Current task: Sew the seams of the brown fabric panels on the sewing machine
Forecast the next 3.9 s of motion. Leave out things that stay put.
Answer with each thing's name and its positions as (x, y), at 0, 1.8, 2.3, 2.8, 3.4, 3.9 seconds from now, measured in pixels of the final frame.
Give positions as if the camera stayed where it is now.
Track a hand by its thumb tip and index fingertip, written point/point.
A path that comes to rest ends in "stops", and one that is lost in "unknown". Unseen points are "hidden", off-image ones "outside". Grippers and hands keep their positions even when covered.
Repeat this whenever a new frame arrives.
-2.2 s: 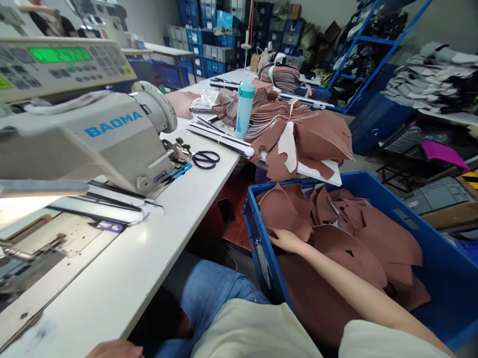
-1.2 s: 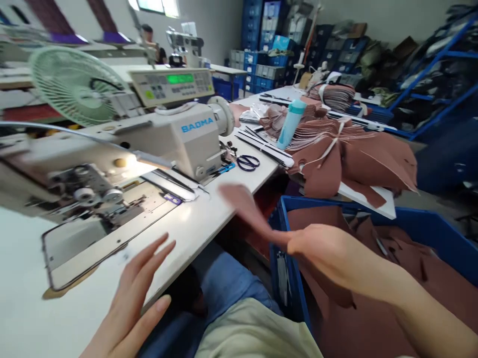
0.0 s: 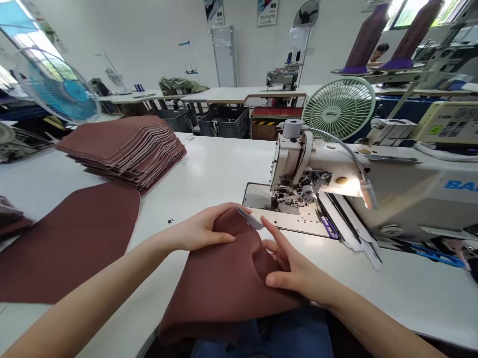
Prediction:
brown fabric panel with black tabs: (226, 278) (210, 277) (211, 287) (238, 307) (260, 273) (231, 206)
brown panel with white backing and black stripe: (75, 239) (71, 239) (100, 248) (162, 268) (217, 243) (216, 248)
left hand: (238, 239)/(252, 216) (70, 288)/(103, 253) unknown
right hand: (266, 294)/(252, 228) (260, 237)/(243, 234) (264, 236)/(247, 229) (260, 241)/(249, 230) (259, 247)/(253, 231) (257, 273)/(252, 271)

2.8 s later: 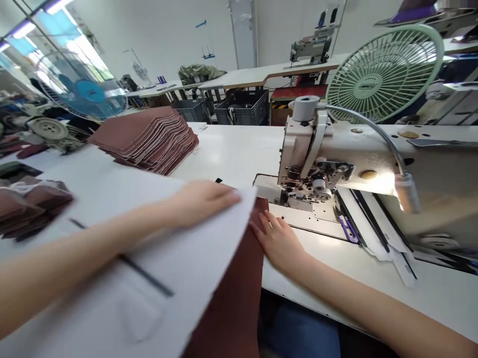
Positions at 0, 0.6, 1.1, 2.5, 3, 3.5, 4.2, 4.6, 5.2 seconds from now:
brown fabric panel with black tabs: (235, 298) (261, 269) (236, 198) (239, 198) (265, 219) (239, 198) (250, 192) (253, 190) (251, 188)
brown panel with white backing and black stripe: (127, 268) (204, 241) (202, 246) (208, 231) (210, 229) (210, 229) (222, 230) (227, 228) (229, 224)
left hand: (233, 202)/(225, 204) (255, 203)/(266, 200) (263, 209)/(272, 204) (263, 207)/(273, 202) (260, 206)/(269, 203) (263, 207)/(272, 203) (274, 203)/(285, 201) (276, 203)/(285, 201) (277, 203)/(285, 205)
right hand: (263, 236)/(253, 223) (263, 242)/(258, 225) (257, 269)/(253, 266) (249, 265)/(244, 268) (246, 266)/(241, 254) (249, 264)/(243, 263) (271, 256)/(263, 257) (269, 255)/(259, 251) (267, 254)/(256, 245)

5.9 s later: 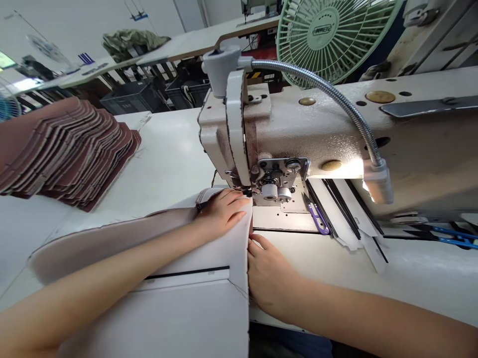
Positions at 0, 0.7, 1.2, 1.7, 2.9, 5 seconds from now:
brown fabric panel with black tabs: (205, 199) (188, 188) (188, 176) (224, 324) (230, 260) (178, 141)
brown panel with white backing and black stripe: (153, 293) (149, 276) (146, 273) (147, 259) (142, 214) (154, 216)
left hand: (242, 209)/(248, 202) (210, 269)/(249, 263) (212, 335)/(251, 266) (200, 304)/(244, 259) (224, 234)/(244, 232) unknown
right hand: (245, 277)/(235, 269) (231, 289)/(220, 282) (227, 312)/(222, 288) (232, 309)/(222, 286) (259, 291)/(237, 252) (250, 224)/(243, 214)

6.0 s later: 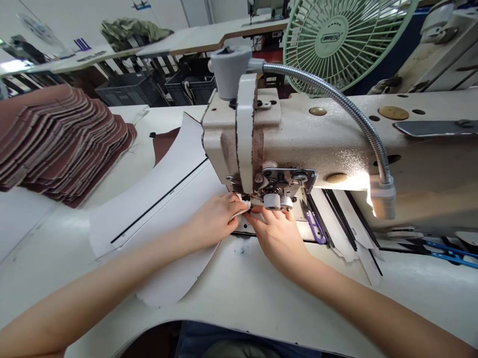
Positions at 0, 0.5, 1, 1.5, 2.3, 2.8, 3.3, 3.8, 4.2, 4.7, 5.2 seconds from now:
brown fabric panel with black tabs: (164, 144) (159, 143) (152, 146) (150, 146) (146, 166) (182, 216) (199, 215) (202, 213) stops
brown panel with white backing and black stripe: (168, 212) (173, 206) (176, 203) (179, 205) (143, 252) (119, 321) (137, 310) (140, 302) (136, 302) (119, 311) (124, 316)
white strip with black edge: hidden hidden hidden hidden hidden hidden hidden hidden hidden (347, 220) outside
left hand: (231, 215)/(240, 218) (234, 210)/(244, 211) (237, 209)/(240, 212) (238, 215)/(238, 217) (194, 239)/(210, 219) (215, 229)/(230, 214) (229, 223)/(246, 211) (231, 221)/(248, 210) (229, 239)/(249, 239) (245, 266)/(237, 262) (242, 253)/(238, 247)
right hand: (262, 222)/(247, 215) (259, 218)/(247, 209) (257, 219)/(247, 214) (252, 221)/(244, 215) (253, 231)/(239, 227) (226, 262)/(222, 258) (242, 255)/(236, 248) (243, 252)/(237, 248) (287, 221)/(282, 216) (336, 214)/(334, 218) outside

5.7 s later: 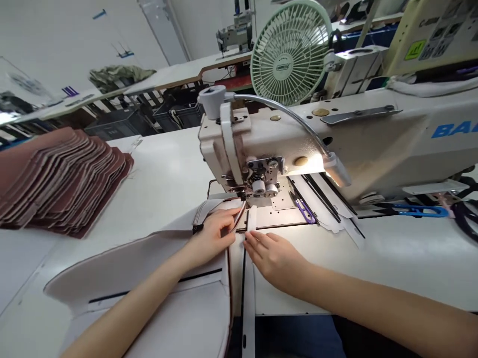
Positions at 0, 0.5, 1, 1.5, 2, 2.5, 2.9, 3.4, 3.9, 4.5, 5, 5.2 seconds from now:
brown fabric panel with black tabs: (205, 214) (205, 212) (206, 211) (202, 207) (202, 209) (206, 208) (205, 205) (184, 200) (184, 197) (183, 184) (183, 174) (183, 170)
brown panel with white backing and black stripe: (149, 303) (168, 282) (172, 284) (163, 290) (164, 301) (168, 299) (168, 297) (168, 283) (166, 279) (171, 260) (174, 245) (171, 240)
white strip with black edge: (249, 288) (244, 278) (247, 284) (251, 287) (252, 291) (253, 292) (252, 291) (252, 313) (248, 308) (249, 283) (248, 268) (247, 264)
left hand: (232, 233)/(224, 237) (236, 233)/(230, 238) (237, 234)/(233, 240) (240, 226)/(242, 227) (238, 219)/(246, 214) (239, 216)/(247, 213) (238, 214)/(246, 211) (238, 280)/(226, 295) (229, 295)/(251, 257) (232, 273)/(250, 235) (240, 249)/(249, 219) (244, 245)/(247, 214)
right hand: (251, 253)/(242, 245) (244, 250)/(237, 240) (245, 249)/(239, 240) (246, 250)/(244, 247) (251, 243)/(247, 242) (252, 242)/(245, 238) (251, 240)/(245, 237) (253, 258)/(245, 252) (255, 293)/(242, 283) (251, 267)/(243, 260) (250, 263)/(244, 255) (250, 255)/(245, 248)

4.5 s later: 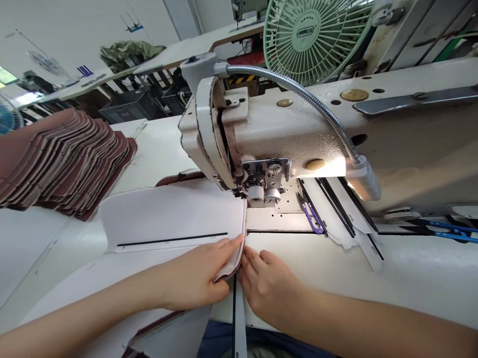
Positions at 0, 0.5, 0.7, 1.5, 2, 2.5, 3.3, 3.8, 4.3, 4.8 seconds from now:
brown fabric panel with black tabs: (176, 179) (175, 167) (177, 163) (178, 147) (179, 139) (178, 137) hidden hidden hidden (173, 137)
brown panel with white backing and black stripe: (157, 262) (161, 245) (160, 239) (151, 220) (152, 209) (150, 206) (153, 209) (157, 216) (159, 215) (160, 213)
white strip with black edge: (239, 293) (240, 276) (240, 271) (235, 259) (236, 247) (238, 240) hidden hidden hidden hidden
left hand: (220, 282)/(246, 240) (232, 257)/(247, 221) (237, 252)/(246, 216) (232, 245)/(238, 231) (225, 233)/(233, 231) (224, 226)/(231, 224) (234, 214)/(236, 216) (235, 211)/(239, 214) (229, 217)/(239, 216) (234, 213)/(240, 214)
right hand: (243, 276)/(236, 265) (243, 270)/(238, 259) (244, 260)/(240, 252) (244, 260)/(236, 248) (244, 255)/(235, 242) (248, 240)/(237, 230) (248, 227)/(240, 219) (248, 225)/(241, 225) (246, 226)/(239, 223) (247, 223)/(237, 218)

